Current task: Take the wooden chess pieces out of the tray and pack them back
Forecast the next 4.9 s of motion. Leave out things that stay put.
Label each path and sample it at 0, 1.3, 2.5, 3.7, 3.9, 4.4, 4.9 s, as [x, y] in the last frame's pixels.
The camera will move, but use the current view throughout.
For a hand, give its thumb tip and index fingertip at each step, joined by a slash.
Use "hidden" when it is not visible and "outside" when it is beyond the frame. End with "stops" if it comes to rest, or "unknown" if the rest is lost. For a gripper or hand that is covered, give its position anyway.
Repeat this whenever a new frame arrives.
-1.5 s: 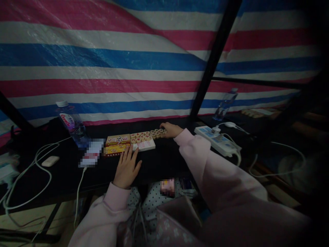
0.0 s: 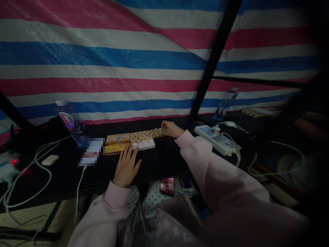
round wooden chess piece: [164, 128] [136, 140] stops
right hand: [161, 134]/[161, 129] [138, 146]/[136, 144] [138, 142]/[136, 141] [138, 143]/[136, 140] [138, 143]/[138, 139] [138, 141]/[137, 137] [137, 138]/[140, 136]

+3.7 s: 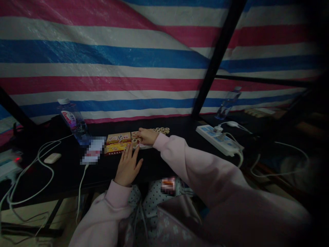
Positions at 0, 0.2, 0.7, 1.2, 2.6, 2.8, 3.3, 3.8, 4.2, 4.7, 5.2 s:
round wooden chess piece: hidden hidden hidden hidden hidden hidden [165, 130] [165, 131] [152, 132] [141, 139] [141, 139]
right hand: [139, 142]/[138, 139] [140, 142]/[140, 138] [139, 140]/[138, 137] [139, 137]/[141, 136] [151, 132]/[150, 124] [164, 133]/[161, 127] [163, 135]/[164, 132] [164, 135]/[165, 133] [150, 136]/[151, 134] [141, 143]/[143, 139] [154, 133]/[153, 130]

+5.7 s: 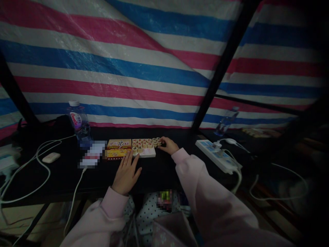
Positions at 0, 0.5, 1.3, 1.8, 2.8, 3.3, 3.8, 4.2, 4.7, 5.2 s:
round wooden chess piece: [160, 144] [160, 142] [149, 146] [147, 148] [145, 148] hidden hidden hidden hidden hidden
right hand: [159, 147]/[160, 142] [158, 146]/[161, 143] [149, 150]/[147, 145] [144, 153]/[145, 147] [145, 151]/[143, 147] [153, 147]/[151, 144] [159, 142]/[159, 139] [160, 143]/[158, 140] [163, 142]/[163, 133] [163, 142]/[162, 138]

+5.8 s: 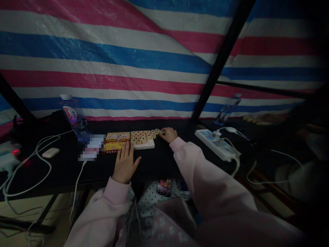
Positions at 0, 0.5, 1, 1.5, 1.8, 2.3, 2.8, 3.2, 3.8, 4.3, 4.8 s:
round wooden chess piece: [162, 132] [163, 133] [163, 135] [151, 135] [150, 136] [150, 137] [150, 138] [150, 138] [150, 138] hidden hidden
round wooden chess piece: hidden hidden hidden hidden hidden hidden hidden [155, 133] [156, 130] [135, 142] [135, 143]
right hand: [160, 134]/[162, 131] [160, 135]/[161, 132] [162, 138]/[163, 135] [150, 142]/[148, 136] [150, 144]/[149, 138] [149, 143]/[148, 136] [157, 134]/[155, 127] [154, 138]/[153, 134] [155, 135]/[155, 133] [137, 145]/[134, 142] [134, 148]/[132, 145]

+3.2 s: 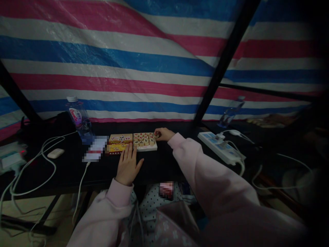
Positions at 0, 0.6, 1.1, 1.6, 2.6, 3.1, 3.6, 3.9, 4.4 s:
round wooden chess piece: [157, 135] [159, 132] [138, 144] stops
right hand: [156, 140]/[155, 136] [158, 138]/[157, 135] [140, 147]/[137, 144] [137, 150]/[135, 147] [137, 142]/[135, 140] [141, 147]/[137, 143] [137, 147]/[136, 146] [139, 148]/[139, 147] [136, 145]/[137, 144]

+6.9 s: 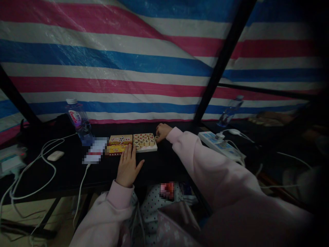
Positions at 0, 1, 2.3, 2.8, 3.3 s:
round wooden chess piece: [157, 137] [143, 142] [143, 143] stops
right hand: [157, 142]/[157, 137] [145, 149]/[141, 144] [145, 144]/[142, 142] [169, 143]/[163, 134] [170, 139]/[167, 133]

